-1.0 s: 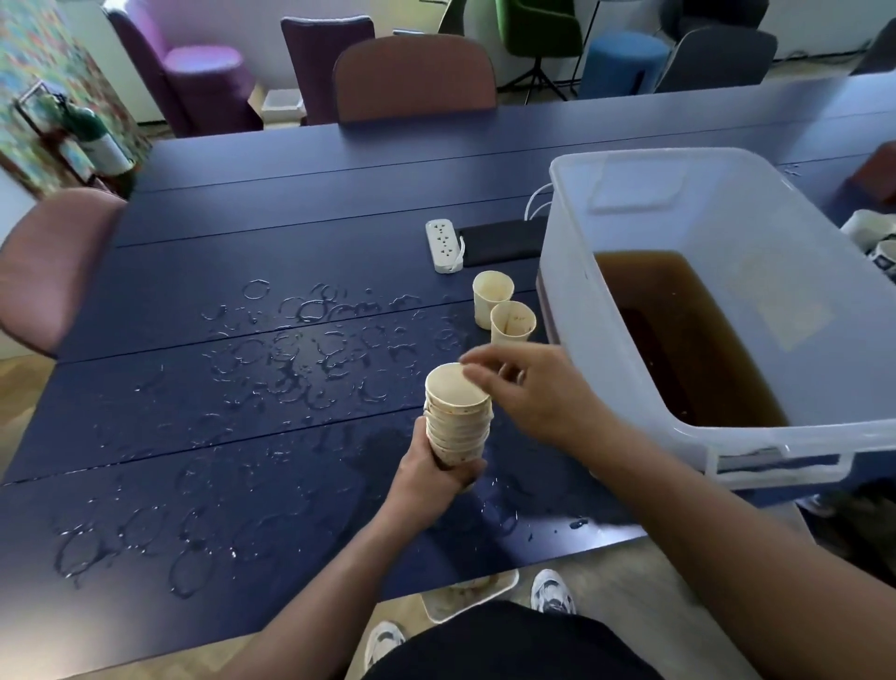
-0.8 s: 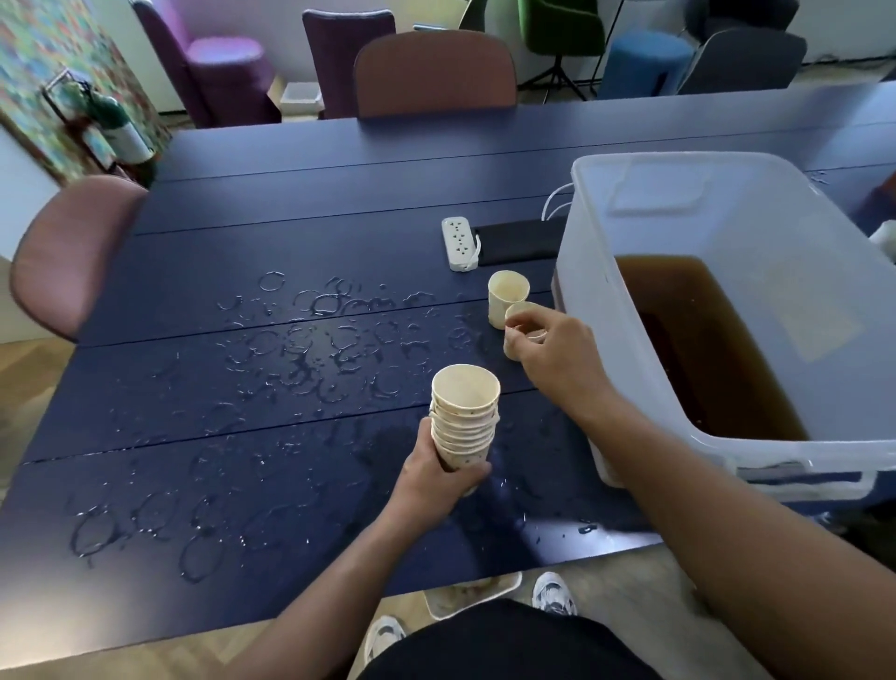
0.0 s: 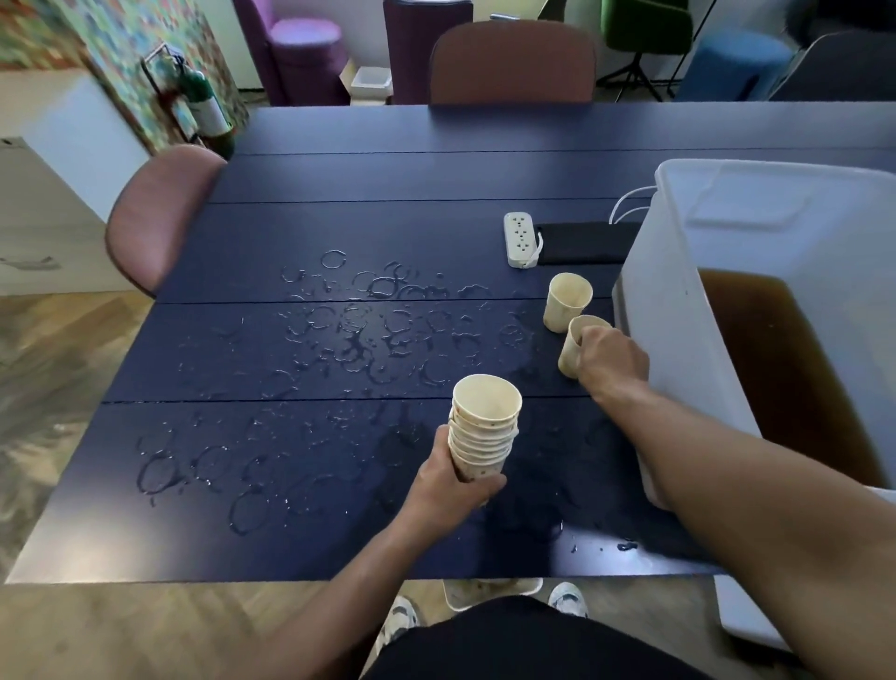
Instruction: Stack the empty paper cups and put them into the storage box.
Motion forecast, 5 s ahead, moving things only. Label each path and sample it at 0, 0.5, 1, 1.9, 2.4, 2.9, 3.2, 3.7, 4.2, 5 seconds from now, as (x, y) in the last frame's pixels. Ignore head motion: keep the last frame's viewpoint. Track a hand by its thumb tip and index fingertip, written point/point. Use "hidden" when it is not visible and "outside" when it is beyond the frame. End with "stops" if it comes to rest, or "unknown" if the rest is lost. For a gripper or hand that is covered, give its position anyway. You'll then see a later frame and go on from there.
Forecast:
stack of paper cups: (483, 426) (491, 413) (495, 416) (453, 406) (448, 407) (451, 412) (452, 415) (452, 422) (444, 459) (523, 669)
stained paper cup: (580, 346) (539, 313) (510, 376) (457, 374) (450, 374) hidden hidden hidden hidden hidden
cream paper cup: (567, 301) (567, 301) (567, 301) (564, 295) (561, 304) (446, 327) (446, 376) (460, 389) (448, 447) (527, 664)
left hand: (500, 481)/(470, 432) (503, 468)/(479, 430) (522, 462)/(494, 413) (471, 453)/(443, 416) (467, 453)/(436, 418) (473, 456)/(443, 423) (476, 465)/(445, 428) (476, 476)/(442, 435) (461, 511)/(430, 438) outside/(499, 632)
right hand: (599, 348)/(595, 352) (563, 306)/(558, 285) (514, 399)/(502, 393) (548, 328)/(552, 323) (556, 322)/(556, 319) (474, 321)/(454, 310) (463, 394)/(447, 388) (491, 384)/(467, 413) (496, 471)/(477, 455) (556, 648)/(538, 657)

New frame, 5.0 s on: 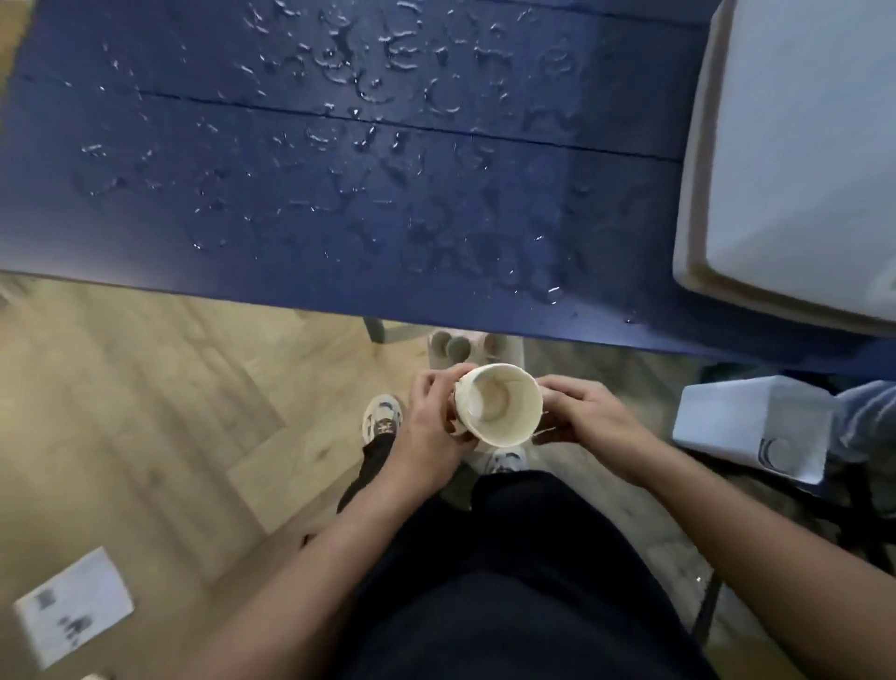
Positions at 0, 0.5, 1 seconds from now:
stack of paper cups: (497, 405) (485, 402) (492, 361)
cream paper cup: (501, 404) (489, 408) (493, 361)
left hand: (489, 443)/(479, 372) (461, 414)/(468, 386) (482, 378)/(482, 358)
right hand: (534, 391)/(514, 396) (505, 383)/(490, 392) (524, 360)/(518, 371)

